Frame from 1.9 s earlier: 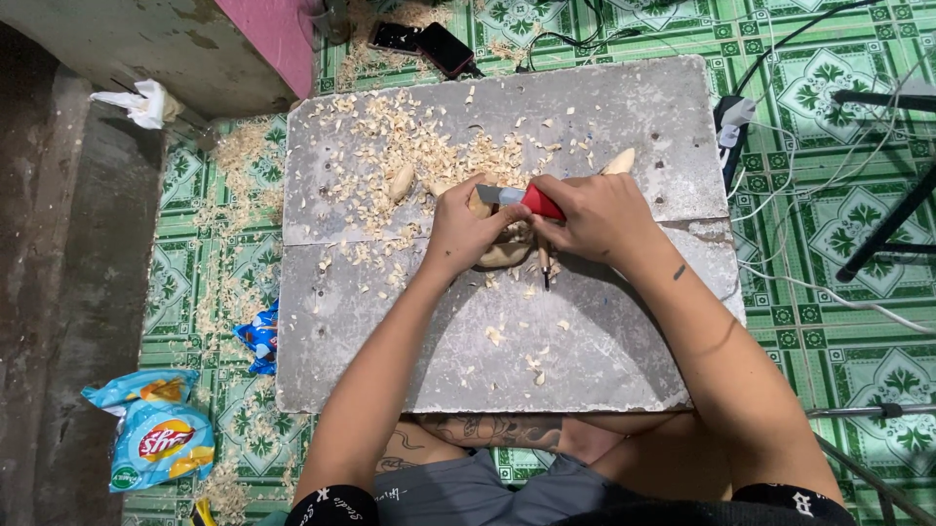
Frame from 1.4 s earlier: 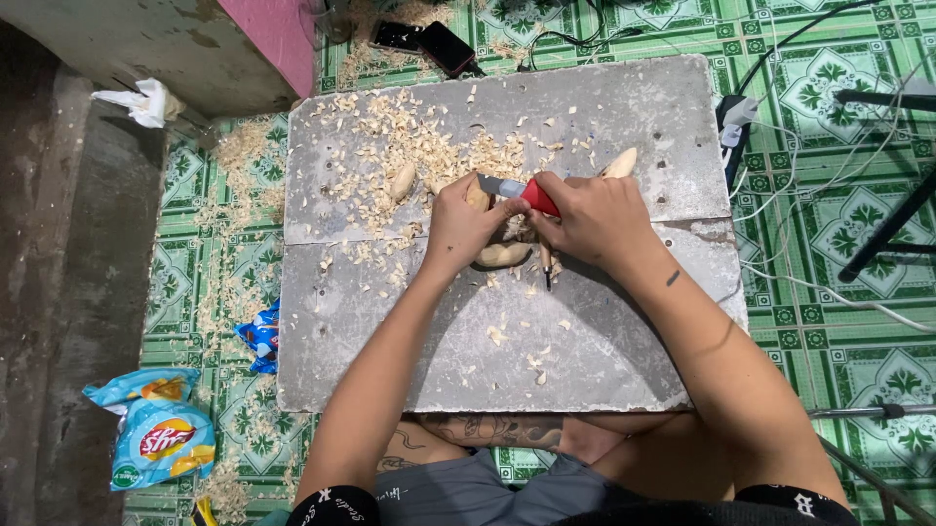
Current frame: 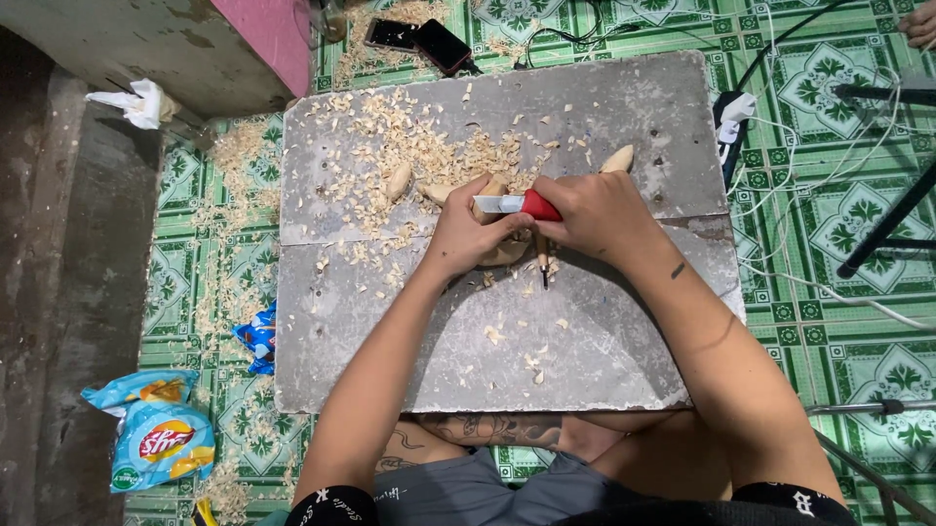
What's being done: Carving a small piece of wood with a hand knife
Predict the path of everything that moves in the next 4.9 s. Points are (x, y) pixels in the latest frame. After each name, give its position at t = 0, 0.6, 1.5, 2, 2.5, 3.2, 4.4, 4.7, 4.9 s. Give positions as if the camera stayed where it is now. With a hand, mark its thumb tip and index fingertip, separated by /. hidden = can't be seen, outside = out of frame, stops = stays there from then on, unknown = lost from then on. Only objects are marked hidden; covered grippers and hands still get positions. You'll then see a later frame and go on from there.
red-handled carving knife: (528, 205) (530, 202) (530, 191) (530, 189) (531, 189) (534, 187) (542, 171) (555, 167) (543, 177)
left hand: (537, 220)/(506, 216) (538, 223)/(506, 229) (538, 203)/(501, 209) (529, 203)/(496, 206) (531, 206)/(494, 209) (535, 197)/(498, 199) (528, 196)/(507, 192) (525, 202)/(507, 197) (526, 210)/(513, 201)
right hand: (535, 227)/(541, 197) (542, 221)/(552, 193) (541, 210)/(561, 191) (539, 214)/(561, 196) (541, 214)/(564, 201) (539, 213)/(566, 196) (527, 193)/(542, 184) (530, 187)/(539, 175) (522, 199)/(531, 181)

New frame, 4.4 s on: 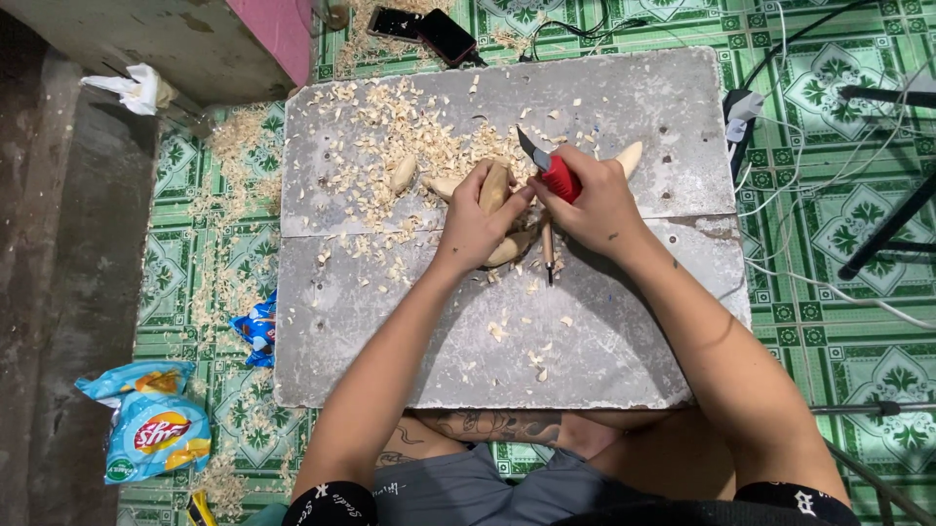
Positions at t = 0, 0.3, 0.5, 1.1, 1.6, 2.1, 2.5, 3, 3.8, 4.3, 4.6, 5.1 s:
red-handled carving knife: (548, 167) (562, 163) (550, 172) (546, 178) (565, 161) (559, 157) (534, 182) (532, 189) (539, 170) (534, 188) stops
small tapered wood piece: (493, 188) (500, 190) (506, 194) (511, 194) (514, 196) (499, 191) (495, 195) (494, 192) (477, 183) (489, 191) stops
left hand: (534, 192)/(513, 187) (531, 197)/(512, 192) (531, 206)/(519, 196) (525, 210)/(518, 197) (525, 215)/(517, 200) (527, 198)/(516, 194) (531, 198)/(515, 191) (539, 201)/(513, 203) (528, 183)/(491, 197) (538, 194)/(514, 197) (535, 214)/(512, 212) (538, 206)/(504, 216)
right hand: (532, 189)/(548, 180) (536, 183)/(545, 171) (528, 194)/(538, 177) (533, 194)/(538, 181) (552, 181)/(552, 172) (568, 181)/(551, 142) (536, 210)/(530, 167) (538, 209)/(532, 179) (541, 194)/(544, 153) (537, 209)/(534, 172) (538, 218)/(531, 182) (545, 216)/(534, 184)

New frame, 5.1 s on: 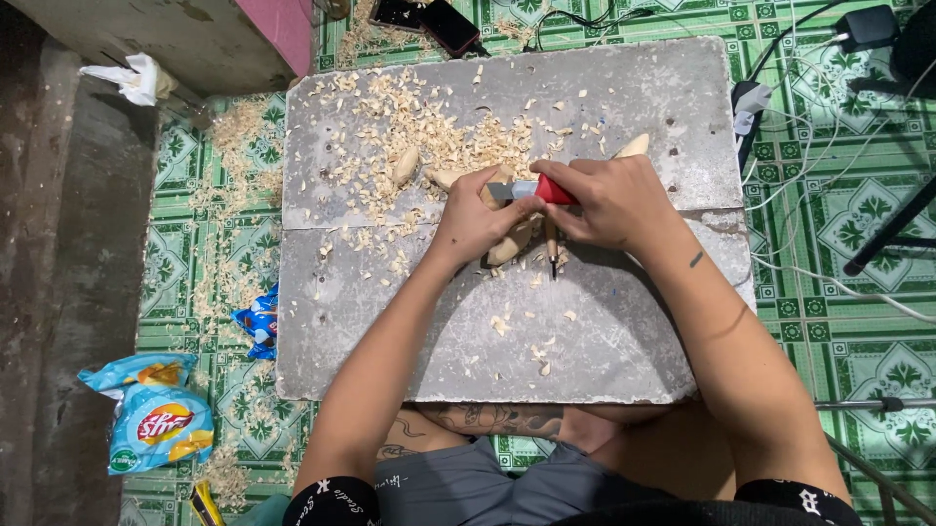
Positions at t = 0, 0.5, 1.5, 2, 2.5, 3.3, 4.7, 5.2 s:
red-handled carving knife: (538, 188) (534, 178) (533, 175) (533, 174) (553, 154) (542, 170) stops
small tapered wood piece: (496, 187) (483, 182) (481, 174) (485, 176) (490, 177) (501, 182) stops
left hand: (543, 200)/(508, 209) (541, 186)/(498, 197) (536, 183)/(494, 193) (531, 173)/(500, 189) (529, 170)/(506, 192) (523, 189)/(528, 163) (543, 183)/(514, 190) (539, 181)/(518, 180)
right hand: (550, 210)/(539, 177) (539, 203)/(541, 163) (536, 203)/(541, 160) (538, 201)/(539, 160) (545, 174)/(560, 150) (539, 192)/(548, 167) (543, 193)/(551, 167) (545, 192)/(557, 167)

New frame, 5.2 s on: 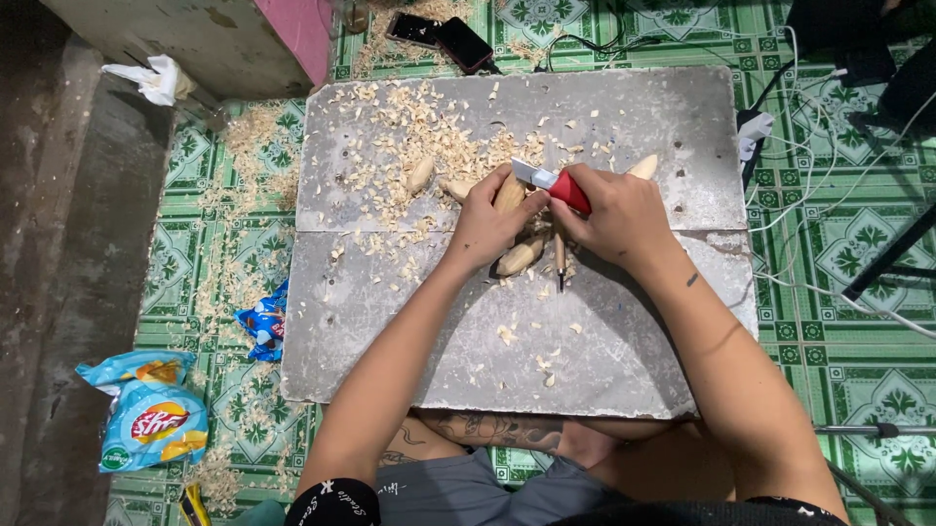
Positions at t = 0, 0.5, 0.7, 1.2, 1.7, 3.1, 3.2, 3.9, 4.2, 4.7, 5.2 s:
red-handled carving knife: (556, 183) (553, 199) (552, 201) (556, 199) (552, 191) (551, 199) (551, 201) (550, 205) (552, 197) (553, 192) (556, 189)
left hand: (552, 194)/(531, 193) (552, 210)/(543, 179) (552, 220)/(542, 200) (553, 210)/(523, 205) (558, 202)/(523, 204) (555, 208)/(543, 191) (557, 215)/(547, 189) (552, 218)/(531, 211) (554, 207)/(522, 210) (548, 195)/(512, 204) (556, 197)/(524, 202)
right hand: (556, 205)/(568, 182) (560, 222)/(563, 195) (559, 222)/(564, 198) (562, 220)/(566, 195) (556, 217)/(567, 188) (554, 221)/(572, 204) (554, 222)/(571, 205) (551, 226)/(576, 213) (554, 218)/(579, 206) (555, 216)/(583, 207) (560, 212)/(584, 200)

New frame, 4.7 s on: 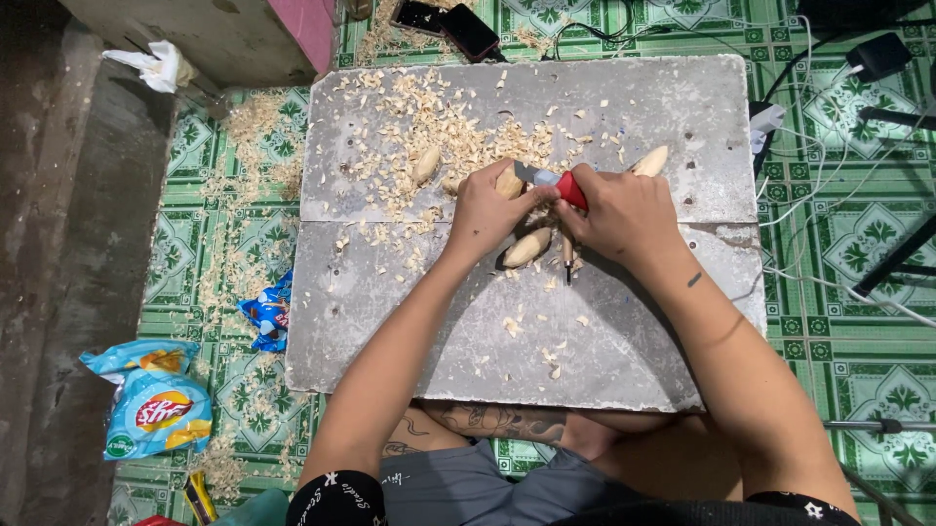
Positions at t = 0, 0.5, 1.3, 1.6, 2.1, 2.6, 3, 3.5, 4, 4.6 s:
red-handled carving knife: (560, 183) (563, 180) (558, 196) (560, 188) (562, 179) (564, 182) (558, 195) (559, 201) (569, 185) (559, 202)
small tapered wood piece: (509, 183) (515, 181) (519, 188) (513, 186) (503, 178) (515, 181) (523, 181) (528, 186) (521, 185) (529, 184)
left hand: (555, 186)/(519, 194) (564, 188)/(531, 193) (561, 206)/(531, 201) (561, 202)/(526, 201) (555, 182)/(516, 199) (566, 199)/(531, 201) (561, 213)/(546, 185) (567, 216)/(541, 199) (568, 191)/(537, 193) (564, 215)/(537, 194)

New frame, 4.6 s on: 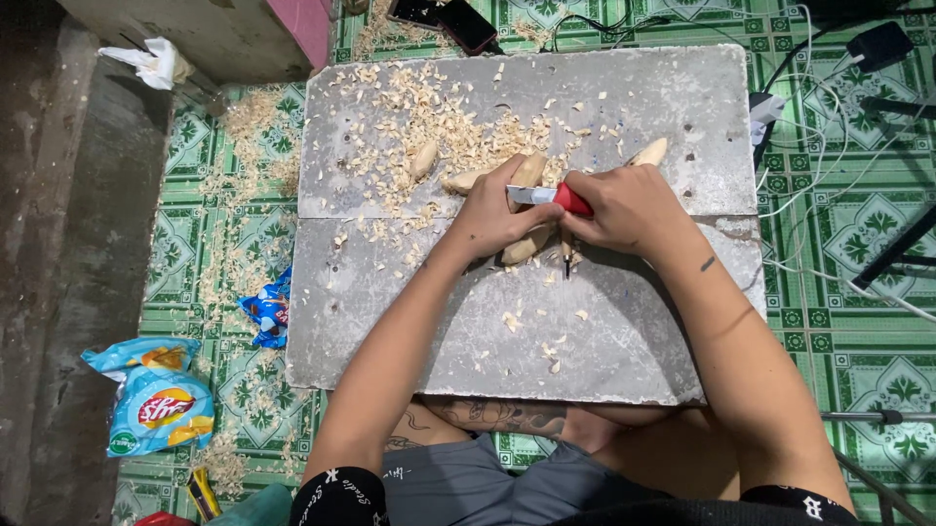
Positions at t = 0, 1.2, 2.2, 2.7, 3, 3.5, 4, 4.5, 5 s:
red-handled carving knife: (557, 196) (557, 194) (562, 176) (558, 191) (559, 195) (561, 186) (570, 175) (559, 194) (559, 188)
left hand: (562, 209)/(534, 188) (563, 213)/(540, 186) (560, 183)/(526, 185) (563, 205)/(536, 188) (567, 209)/(539, 189) (566, 201)/(535, 187) (569, 188)/(533, 184) (566, 212)/(541, 188) (564, 197)/(534, 185)
right hand: (562, 215)/(585, 202) (563, 215)/(586, 199) (564, 197)/(593, 181) (564, 215)/(588, 196) (564, 215)/(588, 201) (564, 208)/(592, 190) (573, 199)/(601, 182) (563, 215)/(589, 196) (560, 209)/(591, 189)

